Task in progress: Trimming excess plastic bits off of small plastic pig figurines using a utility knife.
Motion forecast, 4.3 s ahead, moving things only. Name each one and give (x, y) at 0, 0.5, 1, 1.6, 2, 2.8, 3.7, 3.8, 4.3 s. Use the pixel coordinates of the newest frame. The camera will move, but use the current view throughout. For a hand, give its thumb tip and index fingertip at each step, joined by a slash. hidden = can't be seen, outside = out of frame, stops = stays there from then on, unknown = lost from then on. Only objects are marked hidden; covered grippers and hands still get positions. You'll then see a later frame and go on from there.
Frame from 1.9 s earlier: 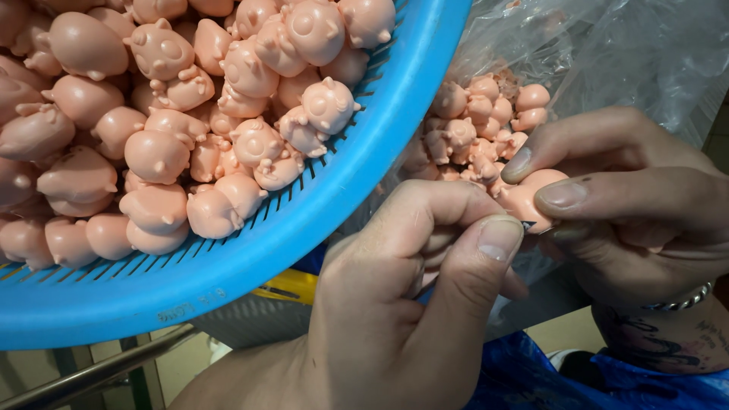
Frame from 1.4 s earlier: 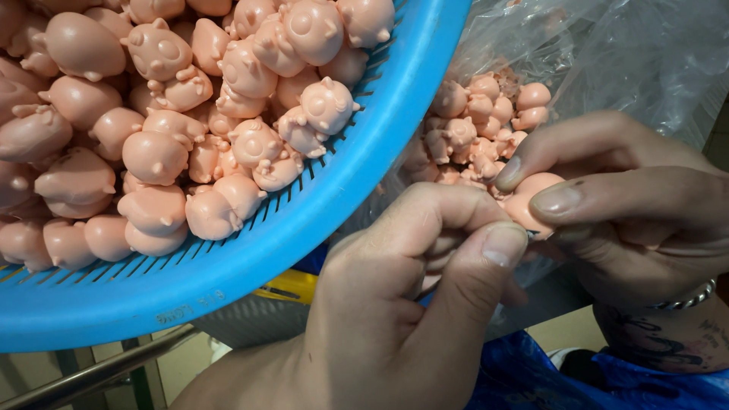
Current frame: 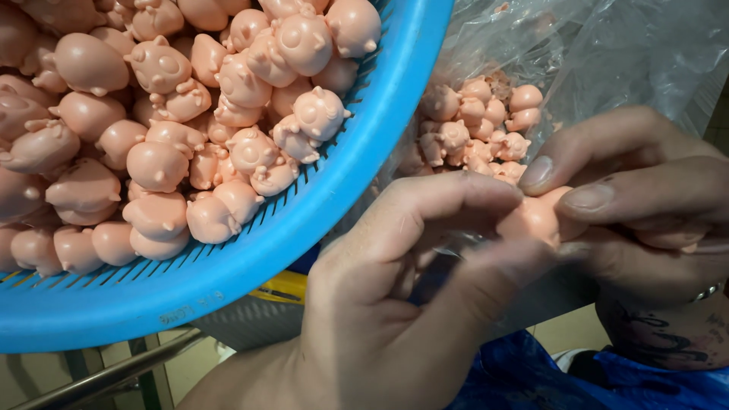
small metal knife blade: hidden (476, 241) (546, 232) (561, 250) (576, 258) (576, 243) (564, 250) (564, 250) (562, 243)
pink plastic pig figurine: (540, 219) (578, 205) (583, 198) (596, 208) (613, 213) (602, 218) (598, 219) stops
handful of pink pig figurines: (670, 237) (680, 208) (670, 183) (671, 175) (690, 180) (680, 189) (678, 189) (678, 189) (672, 190)
left hand: (527, 268)/(506, 202) (532, 265)/(512, 185) (531, 260)/(535, 239) (593, 258)/(585, 237) (604, 266)/(610, 254) (598, 251)/(604, 231) (596, 256)/(599, 236) (594, 261)/(599, 240) (586, 264)/(595, 235)
right hand: (553, 254)/(578, 211) (618, 218)/(609, 146) (638, 187)/(575, 138) (672, 190)/(591, 160) (694, 192)/(610, 165) (682, 203)/(595, 176) (674, 213)/(589, 182) (670, 214)/(589, 182) (667, 208)/(583, 180)

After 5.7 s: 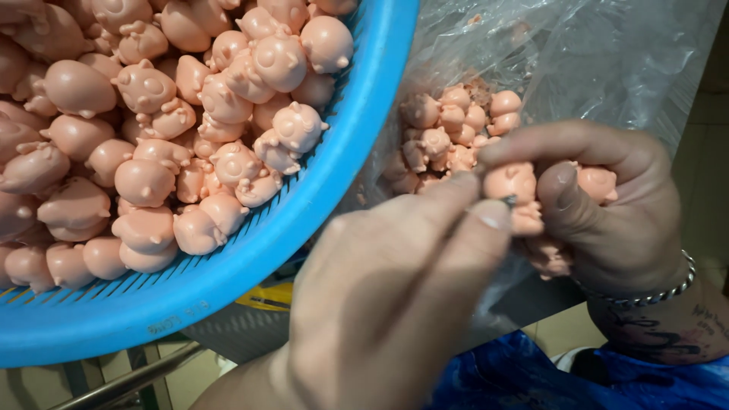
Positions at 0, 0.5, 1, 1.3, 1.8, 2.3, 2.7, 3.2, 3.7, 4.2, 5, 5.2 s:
small metal knife blade: (501, 203) (469, 185) (477, 210) (494, 233) (467, 239) (465, 219) (474, 233) (464, 249) (456, 264) (463, 224) (477, 207) (478, 208)
pink plastic pig figurine: (514, 197) (493, 193) (519, 205) (534, 209) (521, 210) (502, 222) (517, 212) (526, 213) (524, 217) (522, 194) (513, 178) (512, 178)
handful of pink pig figurines: (587, 194) (564, 206) (589, 200) (595, 201) (584, 202) (565, 218) (576, 206) (587, 203) (581, 203) (566, 212) stops
left hand: (497, 221)/(492, 202) (445, 219)/(442, 186) (464, 242)/(455, 208) (492, 253)/(495, 229) (499, 258)/(494, 223) (474, 254)/(468, 210) (460, 253)/(463, 226) (478, 259)/(478, 245) (495, 246)/(506, 233) (449, 245)/(442, 220) (468, 228)/(451, 197) (468, 228)/(450, 197)
right hand: (558, 185)/(499, 153) (486, 266)/(499, 140) (548, 237)/(520, 148) (553, 206)/(529, 155) (560, 209)/(516, 163) (516, 245)/(499, 173) (532, 230)/(509, 160) (537, 226)/(518, 157) (575, 244)/(513, 174) (576, 183)/(517, 146) (562, 172)/(531, 135) (561, 171)/(530, 132)

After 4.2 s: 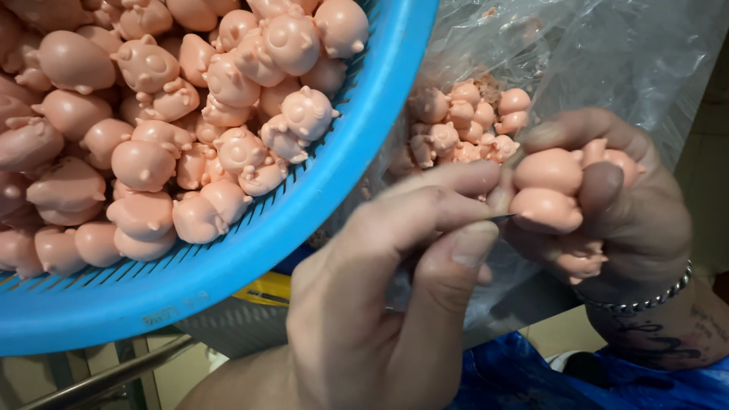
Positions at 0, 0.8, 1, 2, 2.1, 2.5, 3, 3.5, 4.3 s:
small metal knife blade: (499, 218) (512, 201) (514, 202) (517, 204) (516, 204) (516, 203) (515, 217) (497, 221) (509, 215)
pink plastic pig figurine: (547, 190) (536, 174) (535, 174) (533, 175) (532, 171) (534, 174) (527, 176) (575, 118) (539, 186)
handful of pink pig figurines: (595, 211) (589, 206) (590, 206) (585, 205) (585, 205) (585, 205) (621, 184) (594, 191) (588, 240)
left hand: (483, 239)/(476, 213) (501, 223)/(485, 189) (500, 223)/(484, 189) (503, 224)/(491, 194) (515, 232)/(502, 203) (501, 222)/(490, 196) (501, 233)/(490, 211) (504, 237)/(484, 213) (497, 237)/(470, 206)
right hand: (609, 180)/(544, 140) (591, 169)/(557, 130) (589, 168)/(556, 127) (583, 168)/(558, 138) (588, 164)/(560, 137) (588, 167)/(557, 137) (579, 185)/(573, 107) (606, 63)/(505, 82) (549, 230)/(518, 147)

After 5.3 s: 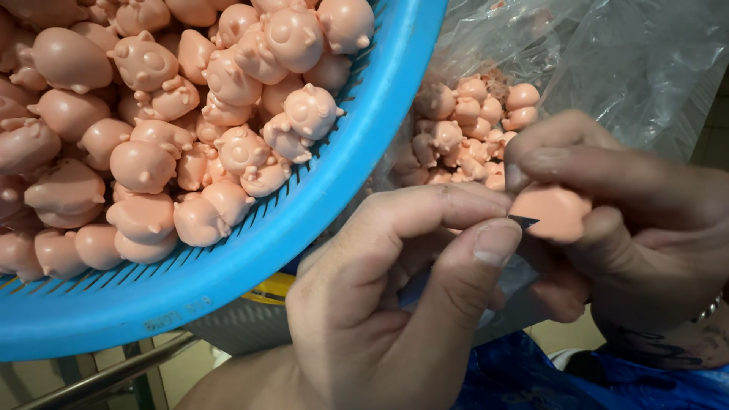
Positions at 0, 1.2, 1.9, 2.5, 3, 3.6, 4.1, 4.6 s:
small metal knife blade: (521, 221) (510, 210) (530, 224) (514, 215) (511, 214) (508, 214) (507, 212) (518, 223)
pink plastic pig figurine: (550, 212) (534, 174) (541, 147) (544, 181) (538, 187) (531, 186) stops
handful of pink pig figurines: hidden (579, 218) (563, 202) hidden hidden hidden hidden hidden
left hand: (495, 242)/(485, 210) (492, 234)/(489, 195) (512, 244)/(506, 212) (492, 236)/(491, 220) (493, 233)/(482, 214) (499, 232)/(488, 211) (495, 229)/(487, 206) (503, 238)/(495, 214)
right hand: (575, 225)/(539, 156) (603, 138)/(493, 135) (592, 106)/(505, 137) (588, 198)/(538, 132) (579, 208)/(527, 144) (563, 197)/(528, 143) (567, 198)/(528, 143) (576, 190)/(522, 145)

